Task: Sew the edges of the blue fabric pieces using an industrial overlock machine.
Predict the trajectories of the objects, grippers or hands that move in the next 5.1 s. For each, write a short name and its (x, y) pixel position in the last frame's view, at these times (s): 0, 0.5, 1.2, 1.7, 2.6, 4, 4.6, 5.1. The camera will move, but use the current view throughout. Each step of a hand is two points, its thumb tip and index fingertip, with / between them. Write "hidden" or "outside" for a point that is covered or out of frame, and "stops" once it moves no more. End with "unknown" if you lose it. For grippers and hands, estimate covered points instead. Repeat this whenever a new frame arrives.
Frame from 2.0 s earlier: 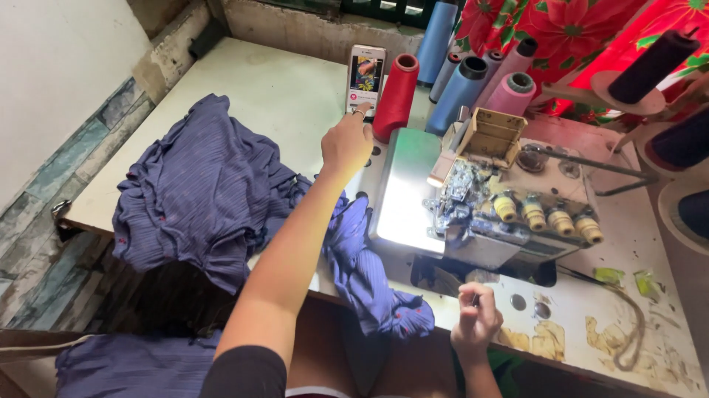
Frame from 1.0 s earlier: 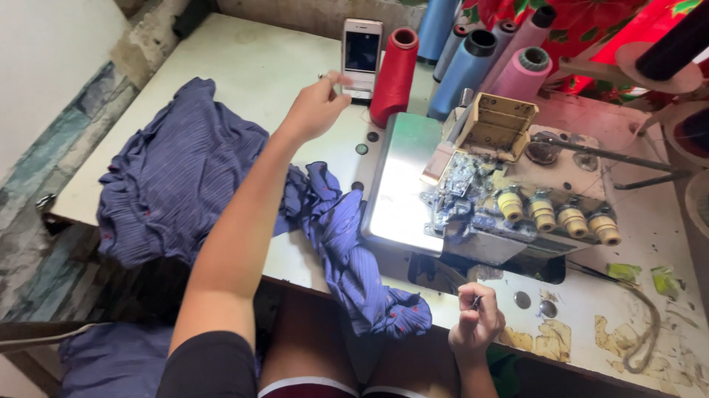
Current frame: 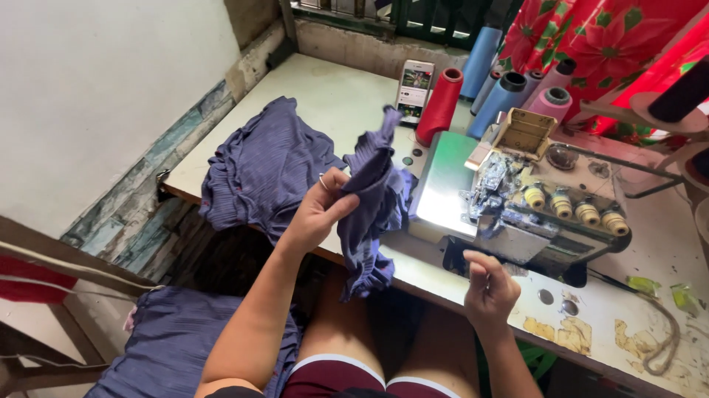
blue ribbed fabric piece: (372, 210) (360, 257) (371, 255) (318, 293) (24, 392) (90, 368) (225, 315) (225, 315)
blue ribbed fabric piece: (269, 166) (269, 166) (269, 166) (269, 166) (269, 166) (269, 166) (292, 139) (350, 155)
metal thread snips: (487, 281) (458, 180) (478, 201) (399, 210) (377, 134) (328, 316) (376, 349) (408, 292)
left hand: (355, 197)/(351, 197) (347, 268)/(324, 269) (366, 217)/(373, 196) (375, 276)/(369, 232) (64, 336)/(48, 344) (241, 289)/(237, 284) (274, 108)/(275, 113) (307, 12)/outside
right hand: (477, 268)/(468, 256) (427, 158)/(415, 151) (452, 193)/(446, 200) (401, 184)/(368, 172) (338, 135)/(369, 147) (326, 321)/(313, 305) (366, 335)/(359, 337) (406, 289)/(421, 251)

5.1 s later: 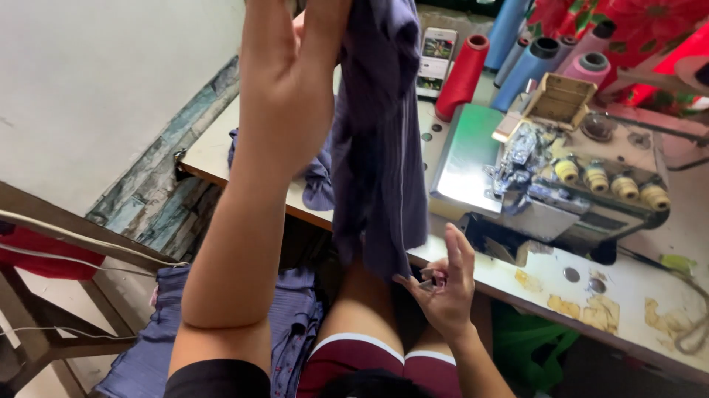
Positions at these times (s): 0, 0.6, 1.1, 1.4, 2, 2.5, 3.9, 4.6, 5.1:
blue ribbed fabric piece: (379, 144) (387, 204) (394, 203) (401, 202) (456, 208) (468, 191) (466, 173) (455, 184) (455, 185)
metal thread snips: (430, 281) (457, 262) (477, 275) (484, 268) (530, 282) (520, 216) (521, 225) (519, 226) (516, 225)
left hand: outside (398, 297)/(389, 280) (438, 277)/(436, 254) (439, 272)/(435, 271) (502, 169)/(487, 136) (515, 150)/(522, 143) (442, 224)/(434, 226) (397, 165)/(396, 159) (381, 156)/(378, 153)
right hand: (427, 278)/(444, 240) (433, 253)/(446, 238) (449, 269)/(450, 273) (468, 259)/(467, 261) (520, 263)/(517, 255) (525, 200)/(514, 184) (510, 205)/(519, 190) (502, 212)/(510, 199) (513, 213)/(510, 198)

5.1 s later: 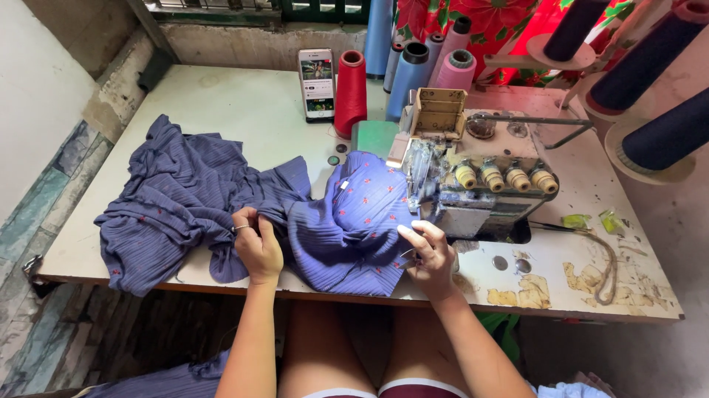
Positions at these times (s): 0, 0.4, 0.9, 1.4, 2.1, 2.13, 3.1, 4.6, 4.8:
blue ribbed fabric piece: (346, 227) (356, 223) (350, 223) (353, 252) (344, 230) (344, 230) (334, 219) (351, 216) (351, 213)
metal thread snips: (411, 255) (409, 256) (413, 261) (417, 265) (423, 245) (423, 245) (403, 279) (413, 252) (417, 250)
left hand: (261, 215)/(257, 213) (320, 231)/(302, 217) (297, 233)/(302, 237) (310, 268)/(320, 228) (261, 221)/(265, 207) (262, 222)/(266, 208) (240, 221)/(242, 208) (310, 233)/(306, 235) (304, 231)/(305, 236)
right hand: (407, 242)/(398, 230) (405, 242)/(398, 230) (400, 249)/(398, 235) (409, 247)/(397, 239) (409, 233)/(419, 216) (407, 232)/(420, 215) (387, 260)/(386, 246) (409, 240)/(405, 227) (410, 239)/(408, 225)

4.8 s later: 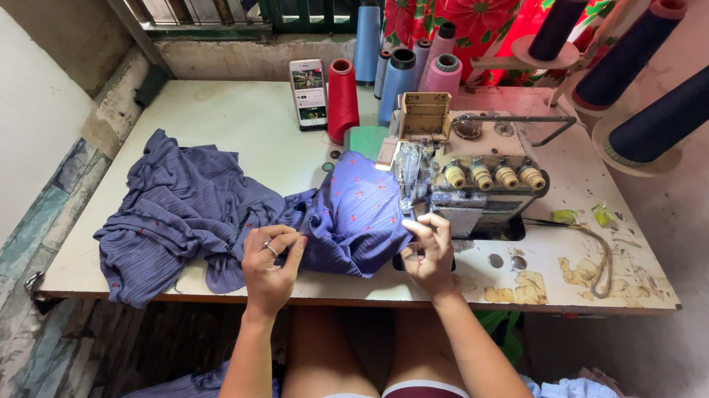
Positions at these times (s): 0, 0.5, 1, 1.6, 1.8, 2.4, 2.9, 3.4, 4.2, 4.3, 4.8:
blue ribbed fabric piece: (348, 217) (357, 242) (348, 231) (348, 225) (347, 220) (348, 210) (346, 203) (337, 195) (316, 194) stops
metal thread snips: (414, 251) (420, 251) (419, 250) (420, 248) (420, 248) (419, 248) (420, 250) (422, 251) (431, 250) (436, 246) (406, 197)
left hand: (302, 236)/(303, 241) (332, 295)/(336, 271) (300, 242)/(299, 224) (303, 245)/(298, 225) (303, 243)/(297, 224) (301, 236)/(289, 219) (294, 235)/(285, 218) (300, 230)/(291, 204) (393, 188)/(389, 168) (391, 186)/(385, 165) (385, 188)/(367, 173)
right hand: (408, 240)/(404, 226) (404, 241)/(404, 228) (417, 235)/(404, 222) (413, 237)/(406, 221) (415, 237)/(407, 220) (417, 239)/(406, 220) (413, 236)/(405, 223) (402, 237)/(406, 225) (411, 235)/(425, 250) (412, 237)/(426, 249) (406, 217)/(424, 210)

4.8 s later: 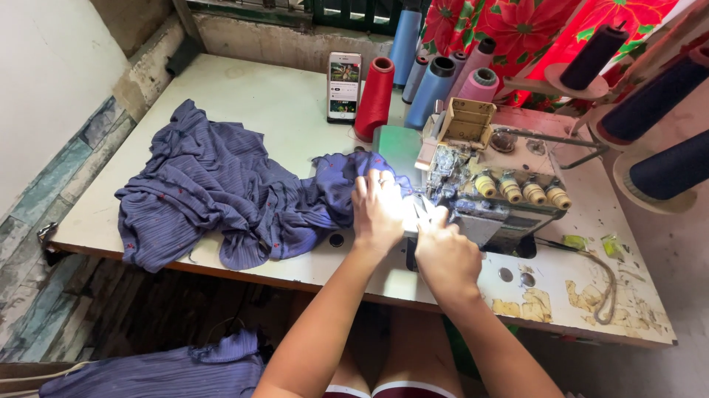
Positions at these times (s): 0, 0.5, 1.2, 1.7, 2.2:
blue ribbed fabric piece: (330, 193) (325, 191) (337, 206) (297, 142) (304, 206)
metal thread snips: (424, 208) (417, 194) (448, 241) (447, 257) (350, 241)
left hand: (404, 196)/(388, 179) (396, 184)/(387, 180) (308, 183)/(296, 171) (230, 110)/(228, 90) (305, 234)/(274, 215)
right hand: (422, 228)/(440, 223) (428, 215)/(431, 226) (438, 232)/(444, 236) (445, 243)/(440, 247) (327, 238)/(331, 234)

